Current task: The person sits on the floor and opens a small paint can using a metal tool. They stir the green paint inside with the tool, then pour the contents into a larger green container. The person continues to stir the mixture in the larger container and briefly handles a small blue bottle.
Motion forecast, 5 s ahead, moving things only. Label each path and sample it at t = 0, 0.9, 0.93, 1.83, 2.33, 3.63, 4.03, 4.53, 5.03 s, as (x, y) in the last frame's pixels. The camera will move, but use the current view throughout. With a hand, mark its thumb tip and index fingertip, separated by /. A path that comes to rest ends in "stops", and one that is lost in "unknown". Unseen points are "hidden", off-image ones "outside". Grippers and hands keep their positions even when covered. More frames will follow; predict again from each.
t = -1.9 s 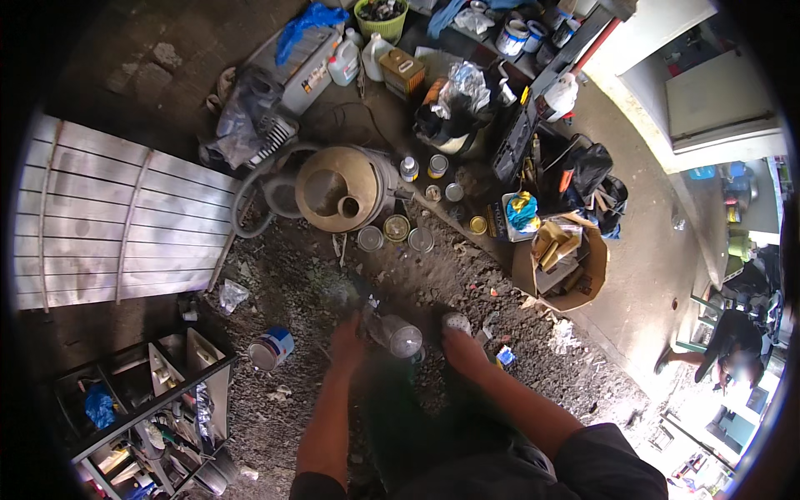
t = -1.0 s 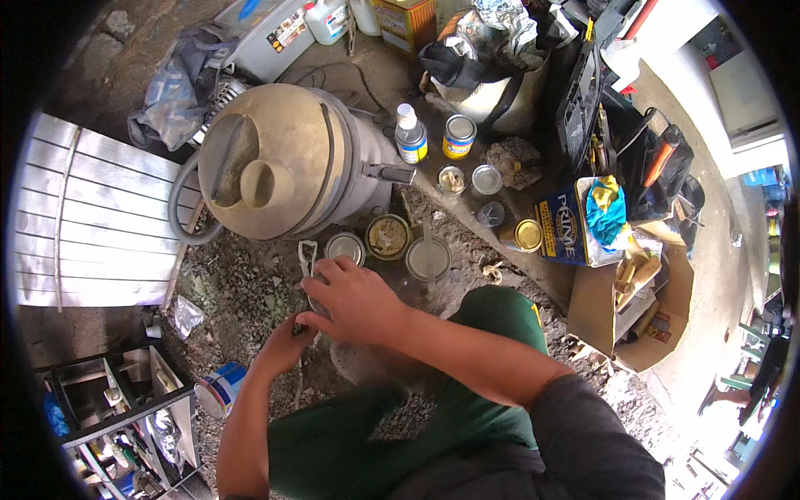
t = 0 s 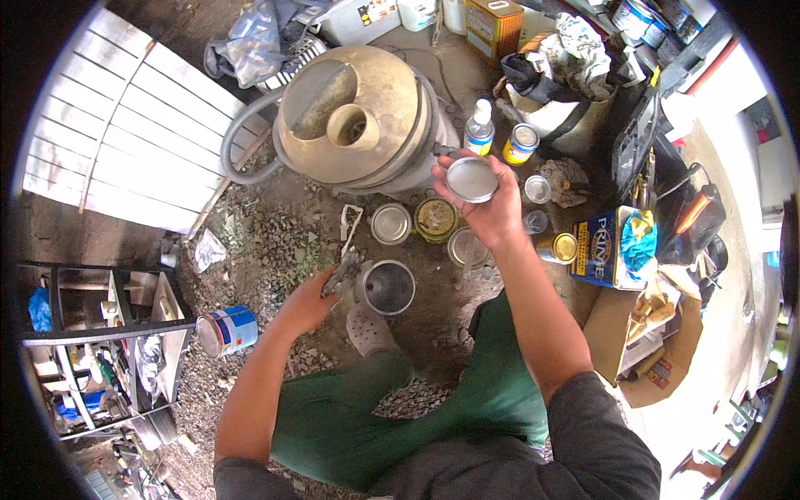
spray gun with metal cup: (380, 285) (382, 288) (382, 289) (420, 288) hidden (402, 282) stops
round silver spray cup lid: (471, 179) (650, 251) (651, 250) (644, 243) stops
flat metal stirring tool: (480, 238) (480, 238) (480, 238) (480, 238) (480, 238) (496, 157) (586, 154) hidden hidden
left hand: (337, 296)/(329, 268) (340, 298)/(342, 271) (337, 298)/(340, 271) (404, 275)/(405, 248) (462, 252)/(447, 248) (488, 211)/(489, 221) (473, 275)/(482, 225) (480, 290)/(491, 247) (422, 321)/(415, 286)
right hand: (494, 155)/(461, 152) (663, 248)/(664, 243) (659, 247)/(663, 243) (502, 216)/(506, 208) (531, 214)/(531, 210) (505, 172)/(492, 182) (564, 164)/(547, 163) (545, 153)/(537, 143) (519, 136)/(512, 132)

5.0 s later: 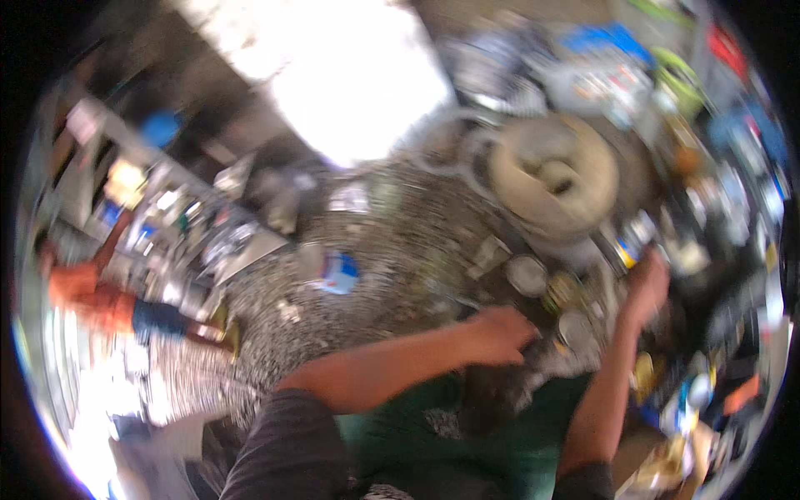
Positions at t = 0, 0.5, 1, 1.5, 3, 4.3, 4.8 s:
spray gun with metal cup: (503, 331) (503, 331) (503, 331) (503, 331) (516, 342) (537, 348) (537, 348)
flat metal stirring tool: hidden hidden (525, 258) (619, 310) (689, 300) (724, 316) (705, 287)
large yellow can with silver lid: (574, 330) (583, 336) (591, 340) (677, 319) (678, 343) stops
yellow can of green paint: (562, 292) (562, 292) (562, 292) (562, 292) (562, 292) (602, 339) (597, 343)
paint can lid with green underside: (564, 290) (564, 290) (564, 290) (564, 290) (564, 290) (598, 333) (593, 339)
left hand: (518, 364)/(529, 335) (556, 349)/(588, 321) (572, 350)/(605, 315) (673, 328)/(681, 271) (495, 330)/(498, 322) (579, 339)/(600, 300) (565, 347)/(594, 315)
right hand: (661, 261)/(658, 255) (611, 280)/(613, 273) (546, 285)/(561, 269) (631, 324)/(661, 307) (688, 309)/(667, 298) (715, 335)/(691, 333) (695, 312)/(673, 320)

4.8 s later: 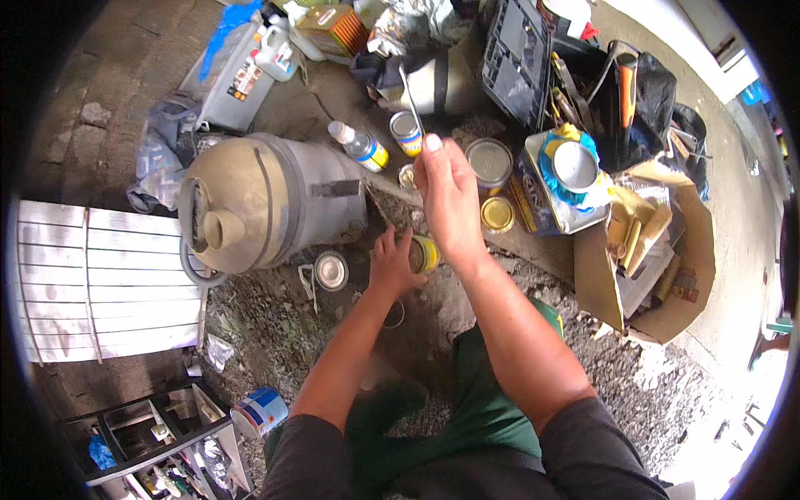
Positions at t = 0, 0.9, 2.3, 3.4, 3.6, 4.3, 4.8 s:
flat metal stirring tool: (411, 105) (345, 158) (387, 112) (400, 105) (379, 110) (412, 98) (453, 97)
yellow can of green paint: (422, 254) hidden (398, 262) (398, 262) (398, 262) (398, 262) (408, 237)
paint can lid with green underside: (415, 255) hidden (359, 253) (321, 277) stops
left hand: (420, 275)/(407, 229) (417, 269)/(417, 234) (346, 255)/(354, 243) (348, 279)/(331, 294) (390, 291)/(385, 282) (459, 302)/(476, 314) (439, 245)/(391, 241)
right hand: (430, 137)/(421, 173) (367, 173)/(385, 188) (408, 139)/(408, 166) (416, 135)/(416, 160) (409, 136)/(410, 164) (427, 132)/(423, 162) (464, 135)/(454, 168)

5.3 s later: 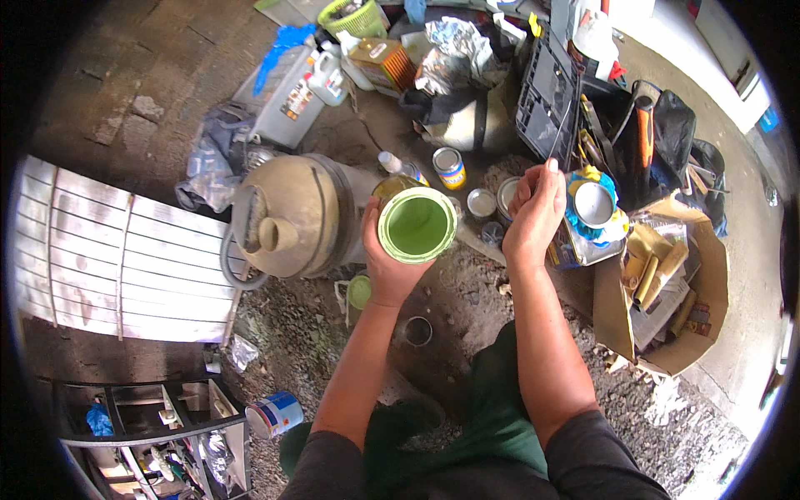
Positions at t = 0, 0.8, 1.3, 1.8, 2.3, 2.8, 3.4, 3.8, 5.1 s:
flat metal stirring tool: (560, 132) (490, 146) (523, 122) (568, 142) (591, 178) outside (463, 174) (503, 280) (500, 290)
yellow can of green paint: (416, 224) (323, 181) (391, 254) (457, 278) (482, 299) (469, 277) (436, 275) (436, 273) (451, 275)
left hand: (436, 244)/(372, 208) (364, 211)/(264, 175) (429, 279)/(373, 240) (473, 301)/(435, 256) (493, 323)/(476, 269) (481, 300)/(460, 247) (447, 292)/(423, 253) (445, 298)/(419, 257) (459, 225)/(438, 188)
right hand: (553, 162)/(530, 179) (482, 175)/(467, 184) (506, 169)/(504, 155) (555, 212)/(559, 181) (581, 271)/(586, 239) (495, 417)/(518, 117) (494, 243)/(486, 227) (507, 303)/(508, 298) (510, 307)/(504, 305)

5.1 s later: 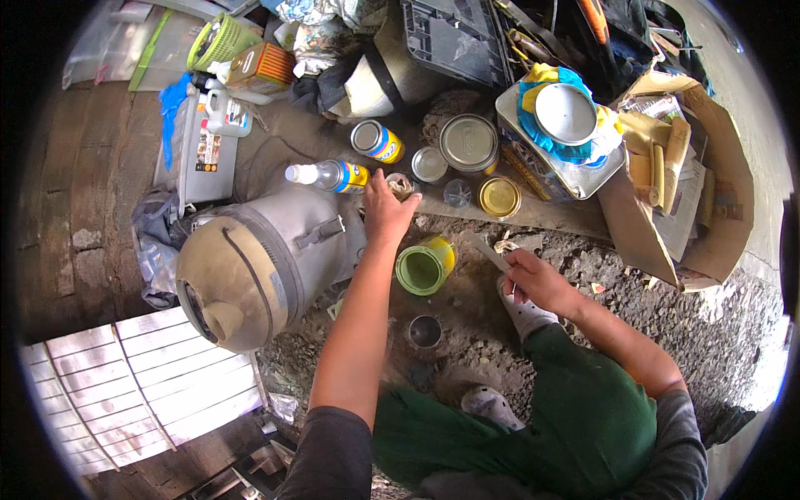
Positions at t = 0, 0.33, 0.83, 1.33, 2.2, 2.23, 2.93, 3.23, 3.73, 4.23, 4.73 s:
flat metal stirring tool: (492, 255) (483, 253) (481, 257) (482, 260) (493, 257) (492, 259) (538, 277) (555, 283) (567, 258) (561, 251) (567, 241)
small can of dark paint: (400, 187) (400, 187) (400, 187) (400, 187) (400, 187) (400, 187) (460, 245) (513, 262) (549, 224) stops
small can lid with dark blue underside: hidden hidden hidden hidden (392, 190) (392, 190) (458, 249) (515, 260) (551, 223) stops
crumpled beige scrap: (399, 185) (399, 185) (400, 186) (421, 163) hidden hidden hidden hidden hidden hidden hidden
left hand: (417, 197)/(376, 168) (419, 192)/(374, 175) (402, 193)/(393, 189) (412, 170)/(412, 160) (439, 232)/(401, 216) (427, 222)/(385, 209) (467, 263)/(434, 223) (514, 280)/(507, 228) (557, 243)/(541, 201) (547, 252)/(536, 208) (552, 245)/(532, 210)
right hand: (511, 271)/(504, 270) (505, 277)/(498, 275) (503, 279)/(497, 277) (505, 279)/(499, 277) (512, 274)/(513, 275) (510, 276)/(512, 278) (545, 292)/(546, 298) (553, 293)/(550, 290) (571, 265)/(565, 262) (564, 258)/(557, 256) (570, 248)/(563, 239)

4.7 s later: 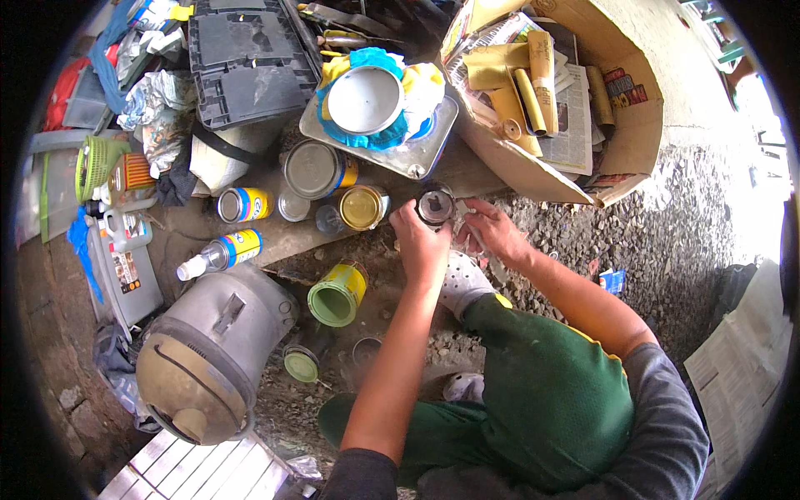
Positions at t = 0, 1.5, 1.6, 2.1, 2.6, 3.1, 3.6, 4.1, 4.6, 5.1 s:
flat metal stirring tool: (464, 209) (457, 210) (458, 211) (450, 215) (440, 220) (435, 221) (415, 225) hidden hidden hidden
small can of dark paint: (435, 207) (438, 202) (439, 201) (441, 201) (433, 259) (433, 261) (416, 266) (326, 282) (322, 294) (319, 300)
small can lid with dark blue underside: (435, 206) (438, 200) (439, 200) (440, 199) (426, 258) (388, 268) (352, 305) (274, 357) (260, 363) (263, 364)
left hand: (449, 220)/(412, 197) (451, 217)/(422, 190) (450, 215)/(421, 189) (453, 212)/(423, 185) (429, 278)/(425, 271) (353, 273)/(360, 268) (325, 317)/(331, 303) (267, 365)/(269, 362) (254, 367)/(260, 361) (256, 366)/(262, 360)
right hand: (468, 216)/(460, 208) (467, 220)/(466, 217) (470, 218)/(466, 211) (441, 223)/(449, 176) (443, 288)/(433, 228) (441, 297)/(427, 230) (427, 304)/(407, 233) (354, 298)/(307, 259) (354, 303)/(300, 277) (351, 303)/(299, 287)

